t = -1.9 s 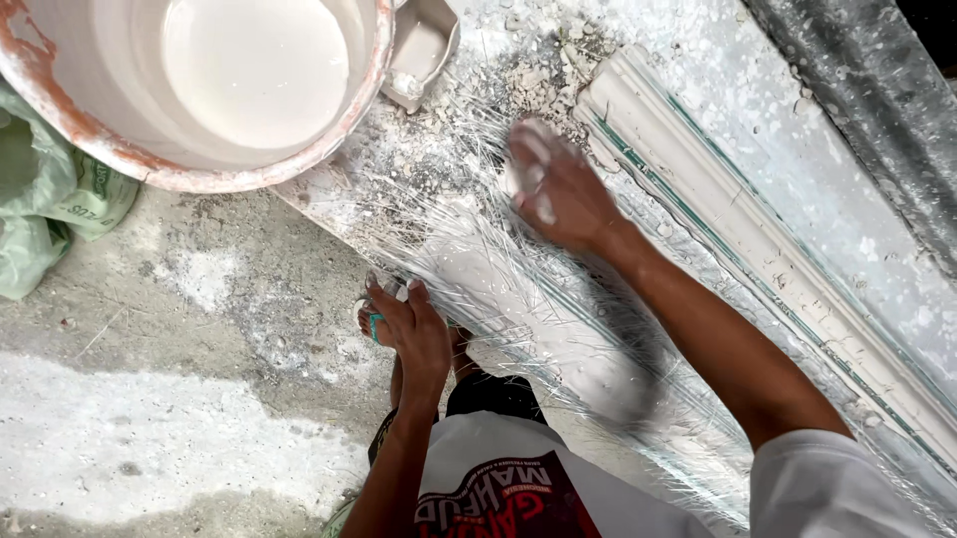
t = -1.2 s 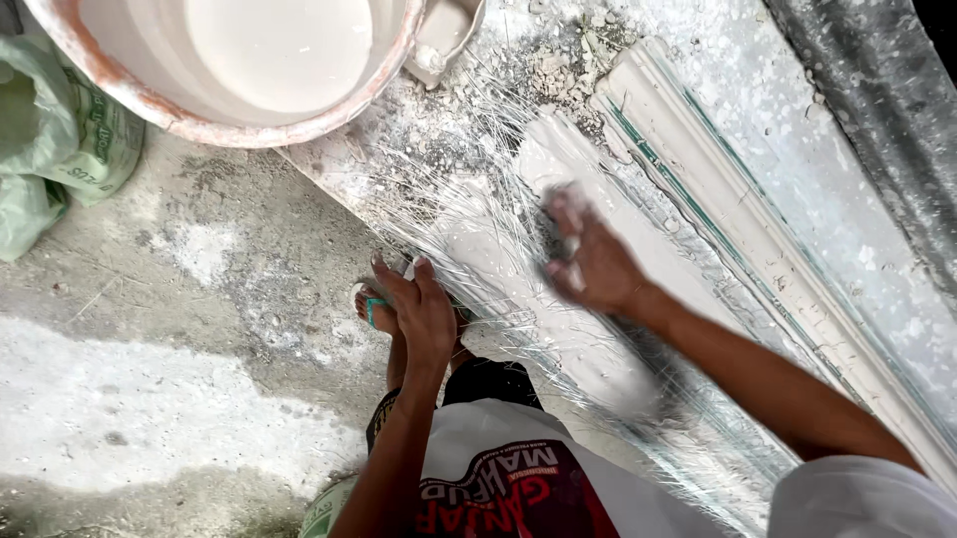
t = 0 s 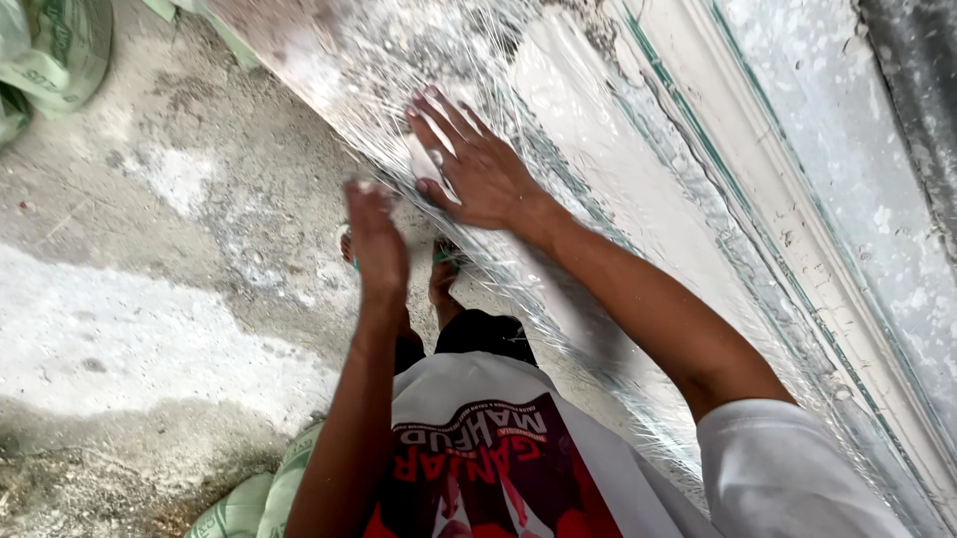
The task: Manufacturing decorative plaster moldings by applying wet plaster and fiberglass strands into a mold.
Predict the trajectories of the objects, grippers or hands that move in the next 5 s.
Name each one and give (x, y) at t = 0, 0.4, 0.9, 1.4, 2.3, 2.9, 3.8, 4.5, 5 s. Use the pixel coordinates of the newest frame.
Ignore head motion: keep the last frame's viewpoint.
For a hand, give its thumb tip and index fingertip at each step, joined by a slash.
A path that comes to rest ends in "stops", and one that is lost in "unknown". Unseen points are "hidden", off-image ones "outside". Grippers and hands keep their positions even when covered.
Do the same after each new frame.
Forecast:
left hand: (363, 192)/(346, 179) (473, 311)/(449, 299) (574, 412)/(534, 392) (714, 520)/(683, 485) outside outside outside outside outside
right hand: (417, 188)/(412, 113) (524, 308)/(514, 245) (638, 407)/(635, 361) (731, 500)/(730, 465) outside outside outside outside outside

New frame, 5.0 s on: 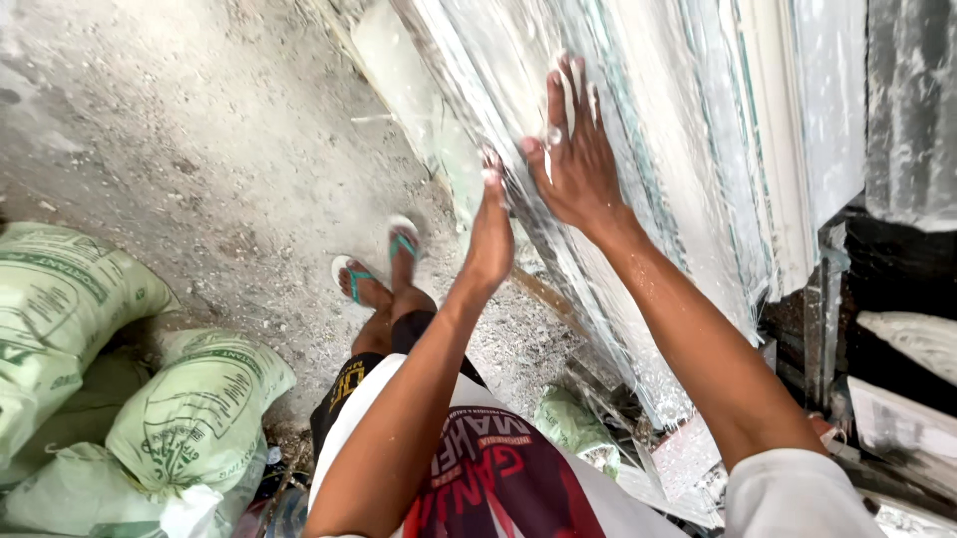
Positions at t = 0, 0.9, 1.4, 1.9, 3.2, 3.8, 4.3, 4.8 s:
left hand: (488, 177)/(496, 160) outside outside unknown
right hand: (524, 133)/(556, 68) outside unknown

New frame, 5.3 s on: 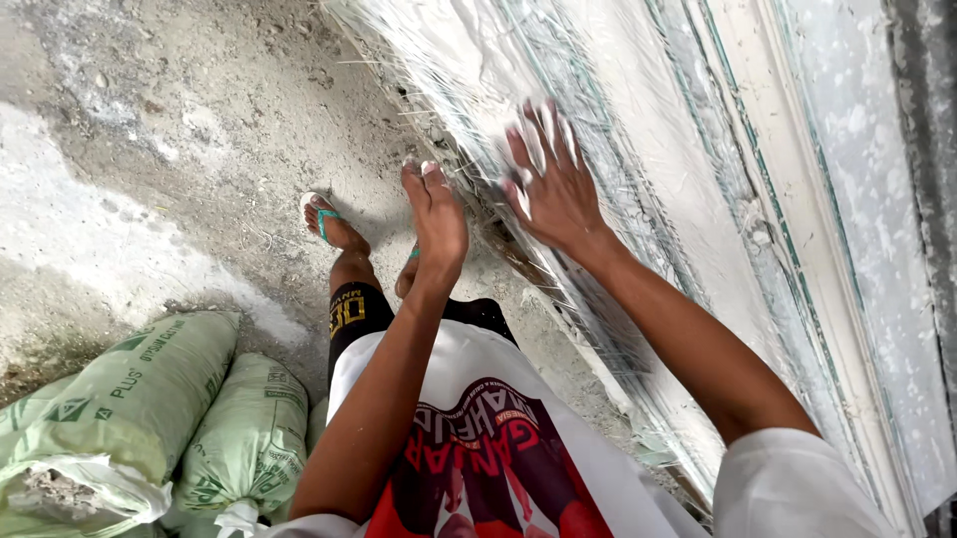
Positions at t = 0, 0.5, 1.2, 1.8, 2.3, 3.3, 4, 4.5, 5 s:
left hand: (425, 168)/(406, 160) (343, 61)/(357, 61) outside outside outside outside outside (508, 77)/(538, 105) (611, 265)/(629, 277)
right hand: (502, 177)/(512, 125) outside outside outside outside outside outside (492, 130)/(538, 140) (614, 311)/(642, 321)

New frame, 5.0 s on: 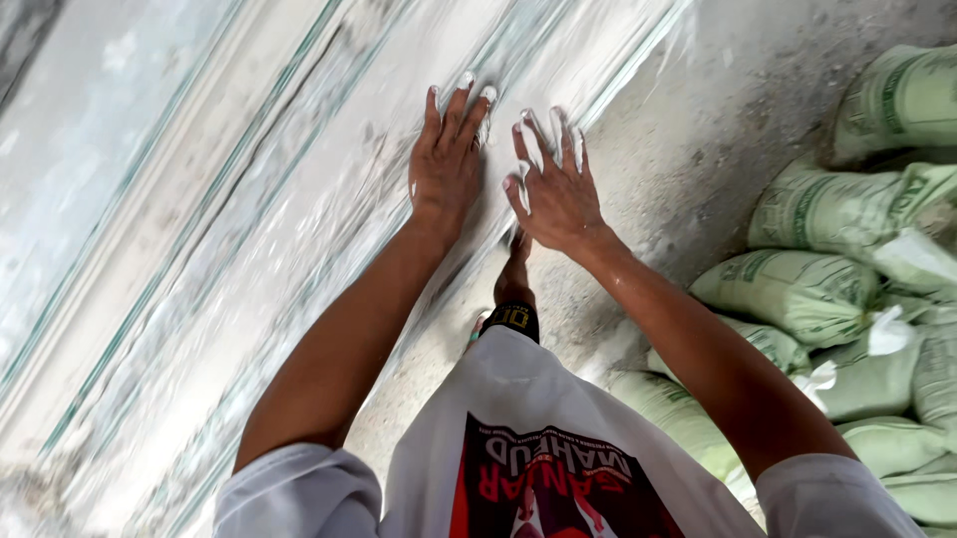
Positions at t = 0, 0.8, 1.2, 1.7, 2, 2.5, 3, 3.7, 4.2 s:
left hand: (465, 170)/(475, 131) outside outside outside outside outside outside outside (602, 48)/(597, 72)
right hand: (507, 179)/(516, 127) outside outside outside outside outside outside outside outside

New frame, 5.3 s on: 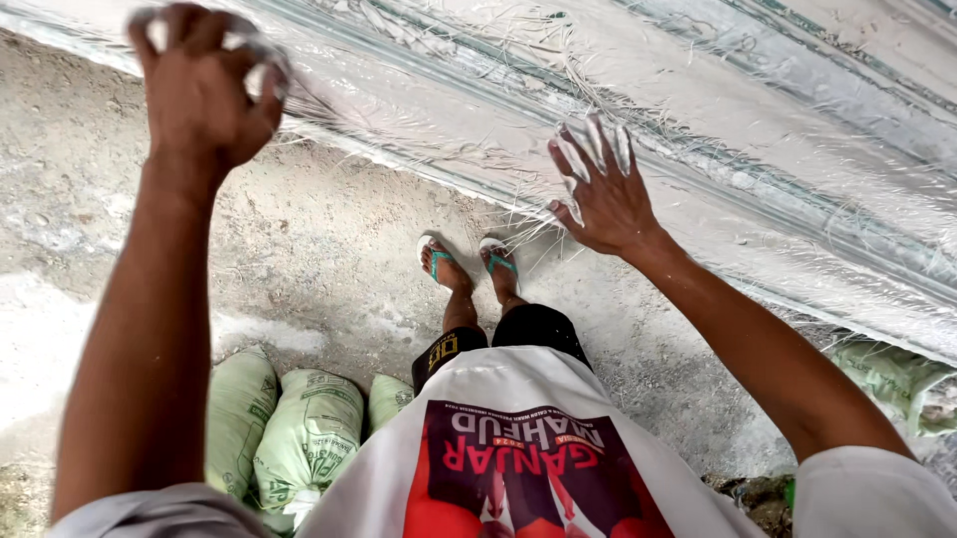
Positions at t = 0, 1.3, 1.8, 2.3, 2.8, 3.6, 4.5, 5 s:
left hand: (282, 68)/(269, 72) (480, 210)/(464, 191) (679, 254)/(654, 226) (939, 357)/(911, 344) outside outside outside outside
right hand: (549, 204)/(553, 139) (562, 202)/(548, 148) (780, 291)/(794, 253) outside outside outside outside outside

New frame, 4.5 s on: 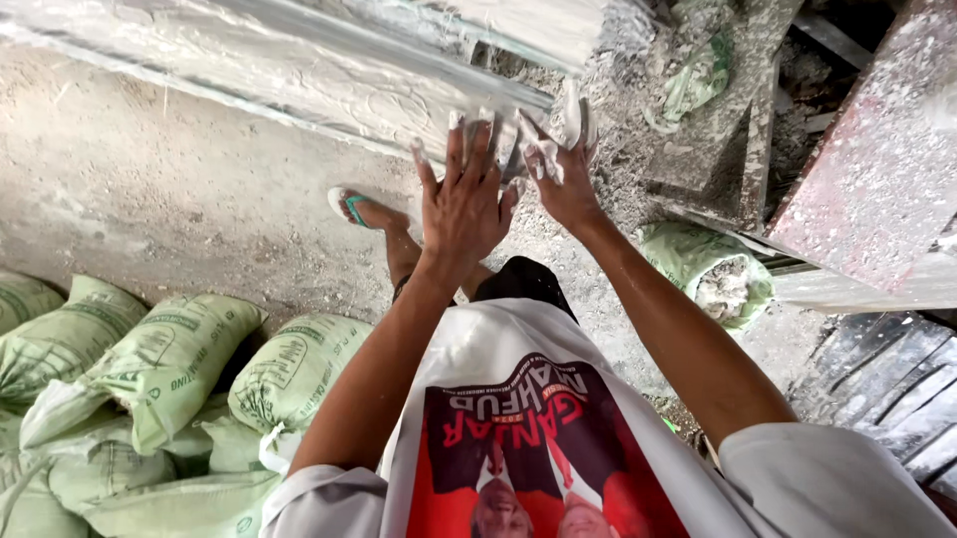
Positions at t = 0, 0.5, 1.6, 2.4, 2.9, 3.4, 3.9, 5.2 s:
left hand: (512, 188)/(496, 161) (501, 226)/(501, 215) (122, 92)/(134, 85) outside outside outside outside unknown
right hand: (522, 147)/(527, 111) (533, 161)/(519, 114) (90, 16)/outside outside outside outside outside outside

